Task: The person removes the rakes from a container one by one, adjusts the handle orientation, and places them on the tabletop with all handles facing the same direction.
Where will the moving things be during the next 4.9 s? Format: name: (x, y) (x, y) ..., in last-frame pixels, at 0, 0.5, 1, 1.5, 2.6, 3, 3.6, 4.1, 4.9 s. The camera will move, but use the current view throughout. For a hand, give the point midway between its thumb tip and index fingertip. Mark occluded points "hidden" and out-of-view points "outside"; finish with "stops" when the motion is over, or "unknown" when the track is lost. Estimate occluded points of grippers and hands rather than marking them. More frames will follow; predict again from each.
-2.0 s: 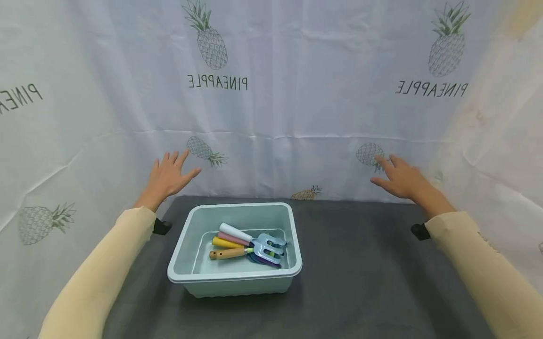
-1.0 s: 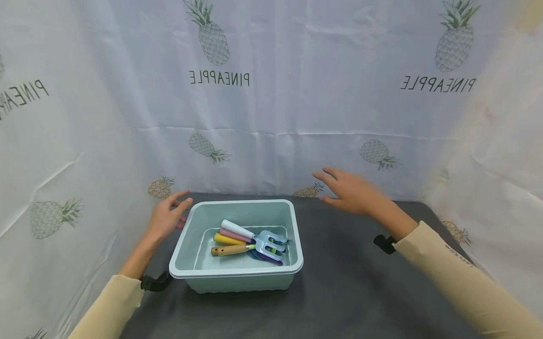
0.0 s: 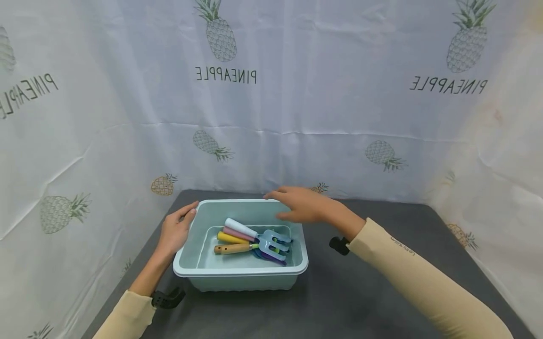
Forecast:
light blue hand rake: (259, 235) (259, 235) (259, 235) (259, 235) (259, 235) (259, 234) (258, 234) (257, 232) (252, 226)
right hand: (269, 209) (250, 213) (243, 218) (241, 228) (238, 229) (240, 230) (239, 229) (238, 226) (231, 218)

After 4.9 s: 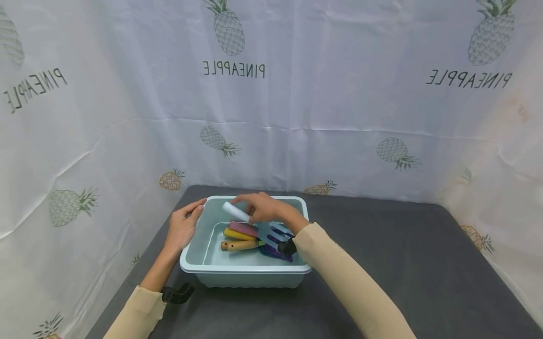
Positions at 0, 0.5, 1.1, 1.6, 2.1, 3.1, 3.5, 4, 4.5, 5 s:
light blue hand rake: (259, 224) (260, 217) (275, 200) (309, 197) (337, 197) (360, 203) (363, 204) (363, 207) (360, 215) (356, 220)
right hand: (237, 216) (238, 208) (252, 190) (286, 184) (313, 184) (338, 192) (341, 192) (344, 196) (343, 207) (341, 215)

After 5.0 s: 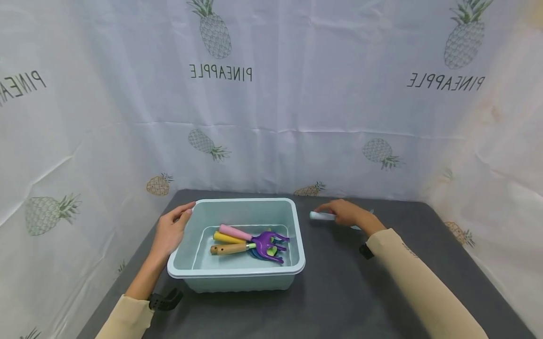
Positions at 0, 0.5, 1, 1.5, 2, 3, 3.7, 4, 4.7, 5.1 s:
right hand: (330, 214) (329, 219) (328, 221) (327, 221) (327, 219) (307, 191) (273, 198) (251, 203) (229, 219) (231, 225)

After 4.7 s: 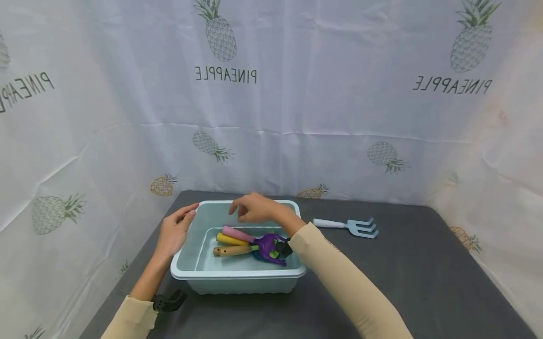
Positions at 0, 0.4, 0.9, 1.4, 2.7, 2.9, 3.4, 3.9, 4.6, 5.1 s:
purple rake with pink handle: (256, 241) (256, 241) (256, 241) (256, 241) (255, 237) (255, 236) (256, 233) (254, 230) (256, 222) (266, 211)
right hand: (232, 221) (235, 227) (230, 229) (233, 233) (228, 231) (228, 230) (232, 228) (227, 224) (228, 214) (234, 205)

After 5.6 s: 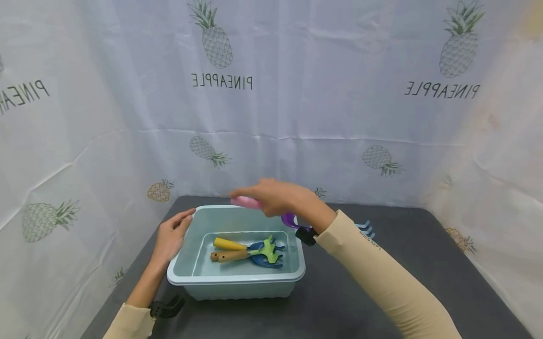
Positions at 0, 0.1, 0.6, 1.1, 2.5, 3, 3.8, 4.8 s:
purple rake with pink handle: (279, 212) (284, 212) (307, 214) (329, 219) (358, 243) (358, 252) stops
right hand: (247, 205) (253, 205) (275, 205) (297, 209) (333, 232) (336, 247) (335, 252) (335, 252)

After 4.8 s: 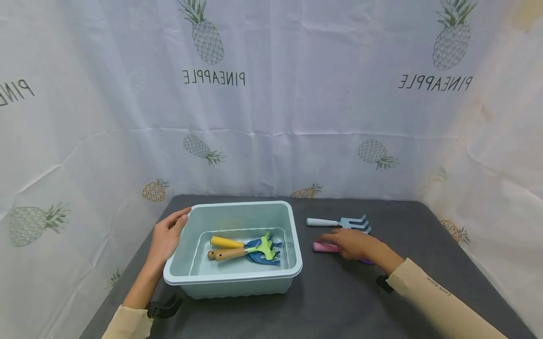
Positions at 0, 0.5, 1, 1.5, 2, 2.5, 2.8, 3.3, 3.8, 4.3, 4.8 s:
right hand: (332, 248) (329, 241) (322, 226) (297, 209) (266, 208) (242, 215) (231, 221) (221, 233) (219, 234) (222, 244) (230, 253)

